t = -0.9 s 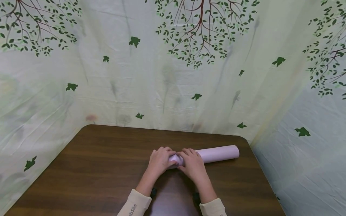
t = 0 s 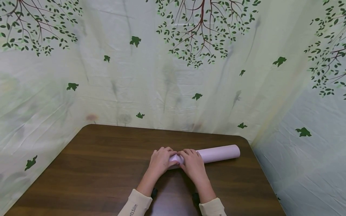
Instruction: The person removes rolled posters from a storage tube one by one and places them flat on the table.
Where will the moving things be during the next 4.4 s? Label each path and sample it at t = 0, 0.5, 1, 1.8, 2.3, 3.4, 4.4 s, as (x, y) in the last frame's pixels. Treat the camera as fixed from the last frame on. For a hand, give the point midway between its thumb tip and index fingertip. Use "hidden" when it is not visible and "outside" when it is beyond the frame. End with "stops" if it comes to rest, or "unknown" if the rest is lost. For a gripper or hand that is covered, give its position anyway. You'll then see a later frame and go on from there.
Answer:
left hand: (173, 158) (166, 153) (156, 155) (156, 158) (157, 158) (154, 160) (150, 160)

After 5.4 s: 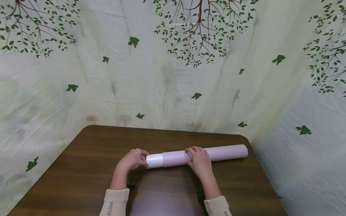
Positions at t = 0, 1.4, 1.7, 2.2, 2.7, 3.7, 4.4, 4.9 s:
white rolled poster: (190, 157) (181, 159) (181, 158) (178, 159) (173, 159) (167, 159) (161, 160) (157, 162)
left hand: (144, 161) (133, 162) (132, 161) (130, 162) (124, 162) (118, 163) (110, 165) (105, 167)

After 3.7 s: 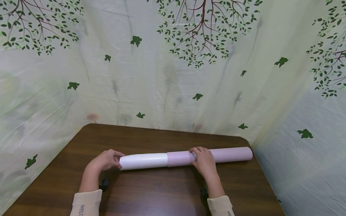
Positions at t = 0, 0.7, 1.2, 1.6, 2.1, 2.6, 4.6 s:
white rolled poster: (167, 160) (161, 160) (157, 162) (154, 162) (149, 163) (147, 163) hidden
left hand: (118, 162) (110, 164) (105, 165) (102, 166) (97, 167) (94, 168) unknown

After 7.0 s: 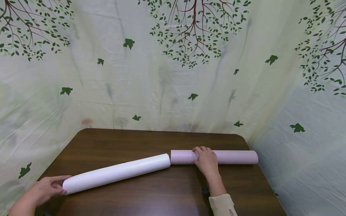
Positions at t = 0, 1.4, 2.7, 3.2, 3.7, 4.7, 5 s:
pink storage tube: (214, 157) (217, 166) (217, 165) (217, 165) (216, 164) (212, 161) (209, 159)
white rolled poster: hidden (123, 171) (124, 171) (124, 171) (124, 171) (131, 171) (134, 171)
right hand: (188, 156) (188, 154) (221, 159) (234, 167) (235, 171) (231, 167) (228, 164)

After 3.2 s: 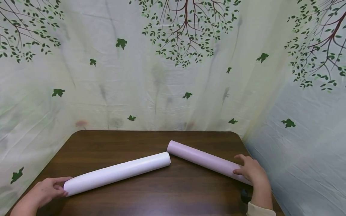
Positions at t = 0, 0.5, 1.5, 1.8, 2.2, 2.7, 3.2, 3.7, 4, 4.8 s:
pink storage tube: (212, 163) (212, 162) (207, 159) (205, 157) (200, 154) (195, 151) (191, 148) (185, 145) (183, 143) (179, 141)
white rolled poster: (119, 172) (120, 172) (127, 172) (130, 172) (133, 171) (135, 171) (139, 170) (144, 169) (147, 168) (150, 167)
left hand: (66, 188) (66, 187) (73, 184) (77, 182) (79, 181) (82, 179) (87, 177) (93, 174) (96, 173) (101, 172)
right hand: (228, 164) (230, 168) (226, 164) (223, 161) (219, 158) (214, 154) (209, 150) (203, 146) (201, 145) (195, 142)

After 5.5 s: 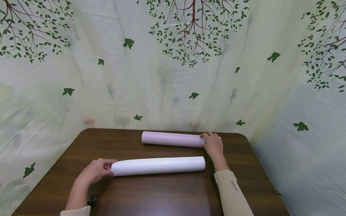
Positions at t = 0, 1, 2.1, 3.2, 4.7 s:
white rolled poster: (158, 166) (163, 164) (163, 164) (161, 165) (161, 173)
left hand: (111, 167) (116, 165) (115, 165) (115, 166) (139, 182)
right hand: (196, 141) (191, 139) (190, 139) (185, 165) (182, 160)

